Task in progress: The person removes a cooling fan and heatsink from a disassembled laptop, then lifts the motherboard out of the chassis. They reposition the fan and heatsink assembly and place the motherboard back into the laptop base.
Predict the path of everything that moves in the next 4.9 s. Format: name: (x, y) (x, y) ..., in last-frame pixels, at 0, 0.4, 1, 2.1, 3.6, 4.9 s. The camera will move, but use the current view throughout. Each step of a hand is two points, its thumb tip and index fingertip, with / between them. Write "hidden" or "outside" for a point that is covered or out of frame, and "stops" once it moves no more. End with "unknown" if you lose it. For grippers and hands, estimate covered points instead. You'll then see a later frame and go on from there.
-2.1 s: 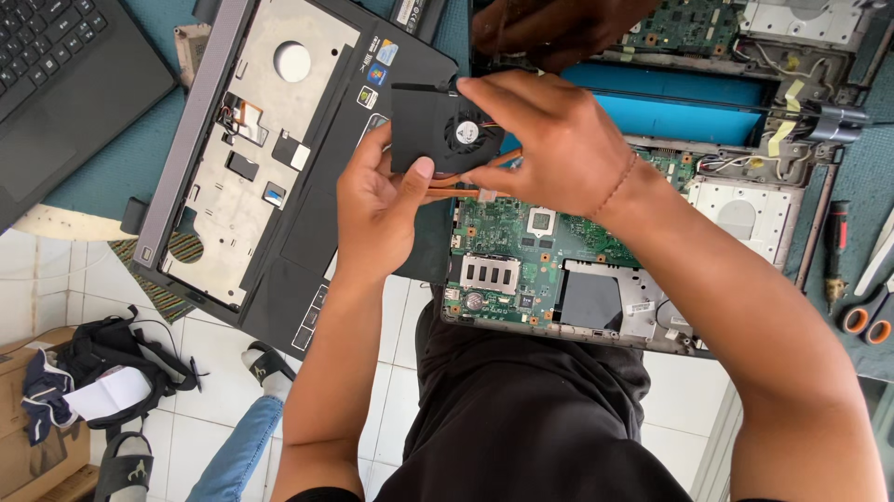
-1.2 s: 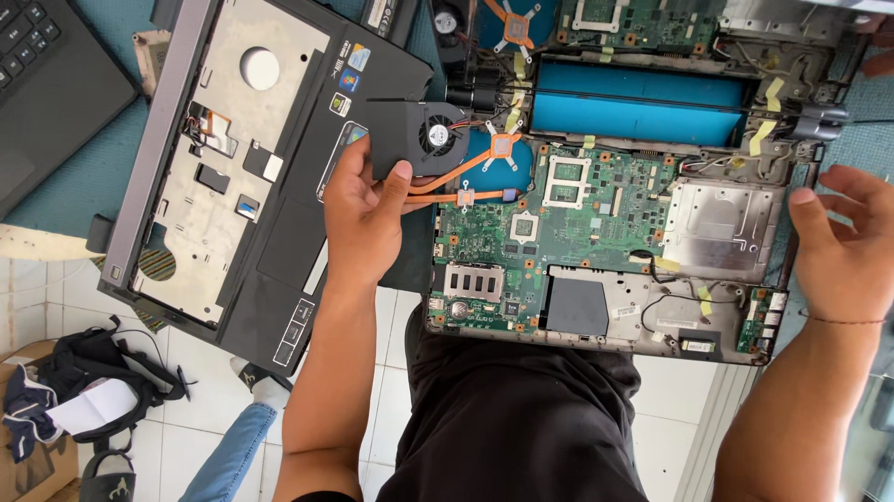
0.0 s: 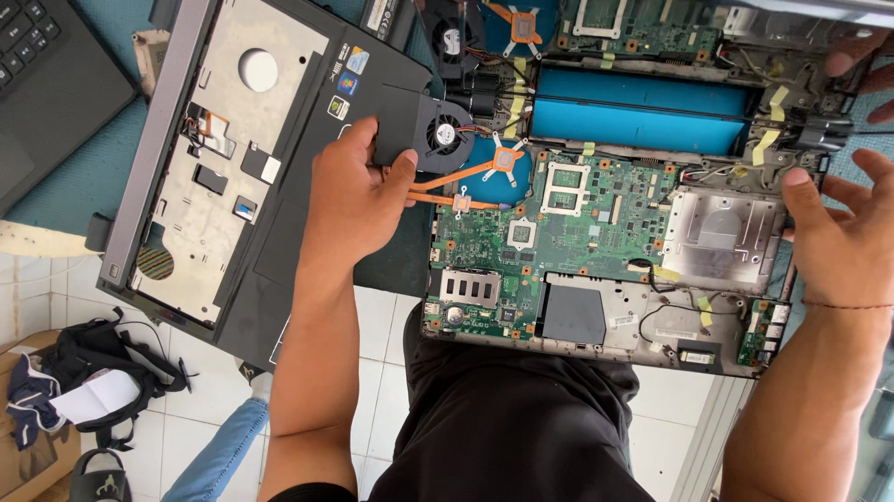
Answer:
black cooling fan with copper heatsink: (430, 144) (428, 137) (424, 140) (416, 141) (423, 146) (548, 259)
left hand: (409, 154)/(370, 170) (405, 147)/(388, 77) (401, 142)/(379, 58) (386, 138)/(368, 60) (403, 134)/(385, 73) (515, 261)/(488, 196)
right hand: (791, 175)/(856, 156) (799, 173)/(844, 147) (800, 173)/(846, 140) (793, 183)/(835, 155) (797, 179)/(832, 158) (747, 298)/(808, 243)

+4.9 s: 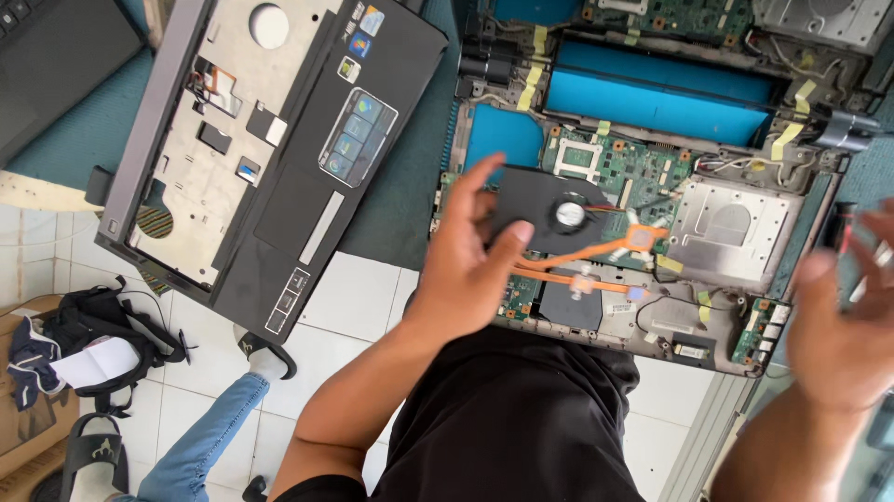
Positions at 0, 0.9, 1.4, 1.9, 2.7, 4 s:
black cooling fan with copper heatsink: (559, 227) (719, 279) (738, 285) (751, 272) (794, 256) hidden
left hand: (524, 226)/(500, 160) (479, 330)/(516, 194) (465, 336)/(537, 198) (470, 319)/(559, 197) (478, 324)/(558, 210) (431, 263)/(428, 237)
right hand: (767, 285)/(840, 228) (681, 334)/(767, 253) (706, 344)/(780, 261) (721, 319)/(795, 247) (755, 307)/(852, 237) unknown

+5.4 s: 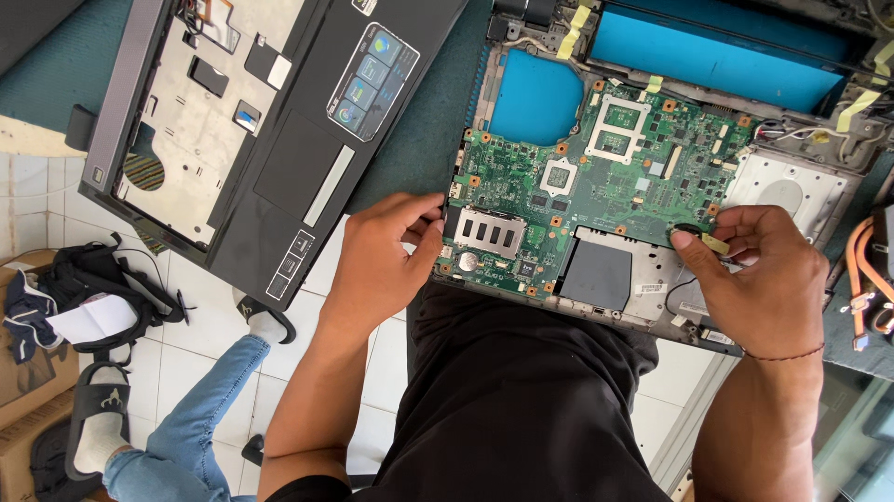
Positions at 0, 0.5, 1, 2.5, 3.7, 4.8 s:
left hand: (434, 225)/(449, 204) (443, 256)/(444, 203) (440, 261)/(448, 222) (436, 255)/(431, 239) (443, 218)/(418, 202) (447, 228)/(446, 211)
right hand: (680, 236)/(721, 221) (683, 234)/(723, 217) (693, 223)/(718, 211) (542, 283)/(529, 278) (712, 196)/(723, 199) (720, 197)/(720, 208)

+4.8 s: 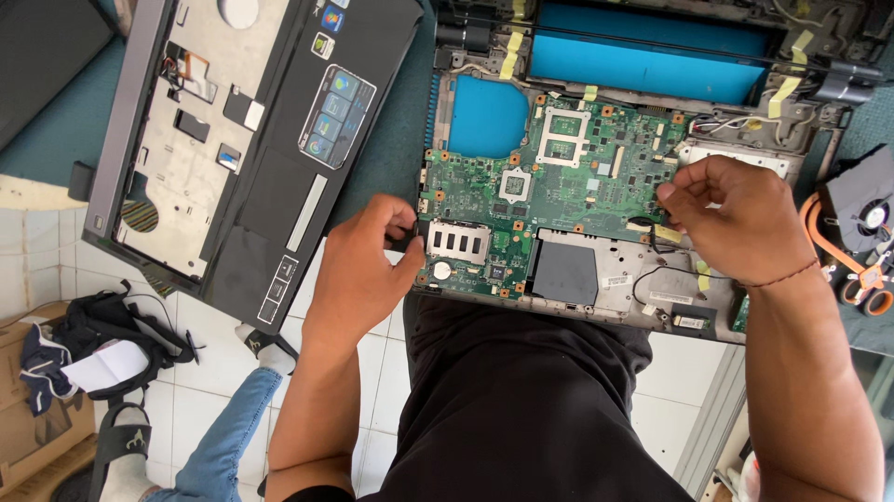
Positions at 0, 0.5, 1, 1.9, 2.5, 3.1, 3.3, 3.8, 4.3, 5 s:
left hand: (414, 244)/(410, 228) (470, 295)/(480, 233) (470, 281)/(472, 236) (476, 258)/(474, 236) (476, 262)/(474, 236) (472, 268)/(475, 234) (473, 268)/(476, 236) (482, 265)/(481, 235) (484, 262)/(482, 237) (448, 319)/(483, 176)

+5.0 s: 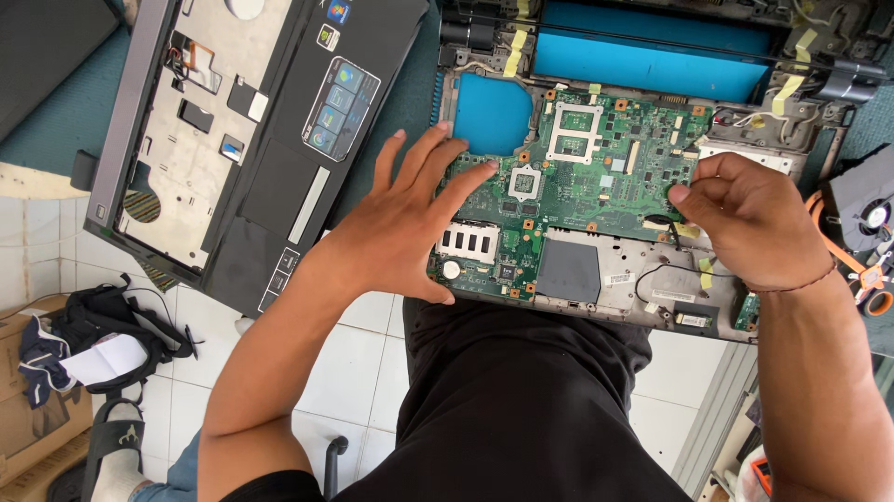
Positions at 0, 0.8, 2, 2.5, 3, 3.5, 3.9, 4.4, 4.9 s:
black cooling fan with copper heatsink: (858, 220) (858, 220) (858, 220) (858, 220) (858, 220) (858, 220) (858, 220) (856, 190) (859, 209)
left hand: (451, 313)/(488, 169) (464, 297)/(494, 191) (460, 299)/(498, 182) (460, 295)/(501, 187) (461, 298)/(497, 184) (465, 261)/(468, 155) (477, 227)/(474, 167) (554, 202)/(542, 182) (658, 326)/(645, 301)
right hand: (676, 190)/(688, 200) (681, 187)/(688, 180) (669, 195)/(684, 194) (669, 196)/(678, 201) (668, 195)/(681, 206) (667, 195)/(675, 201) (660, 196)/(676, 205) (803, 194)/(849, 183) (809, 250)/outside

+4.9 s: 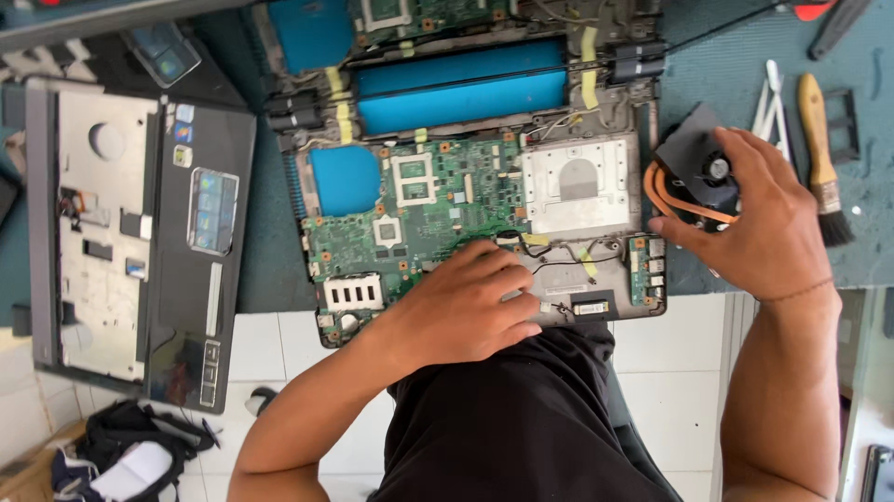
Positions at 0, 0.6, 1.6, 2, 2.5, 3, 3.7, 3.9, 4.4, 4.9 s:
black cooling fan with copper heatsink: (696, 170) (689, 173) (670, 194) stops
left hand: (533, 332)/(515, 311) (367, 347)/(369, 221) (360, 348)/(379, 252) (347, 339)/(317, 314) (347, 358)/(304, 332) (348, 357)/(309, 330) (315, 340)/(300, 305) (305, 337)/(298, 306) (303, 339)/(306, 307) (319, 341)/(290, 299)
right hand: (662, 220)/(721, 133) (663, 217)/(719, 130) (518, 234)/(529, 193) (527, 229)/(536, 188) (532, 231)/(540, 190) (389, 351)/(309, 268) (396, 345)/(314, 266) (400, 341)/(326, 265) (405, 344)/(323, 269) (402, 359)/(318, 273)

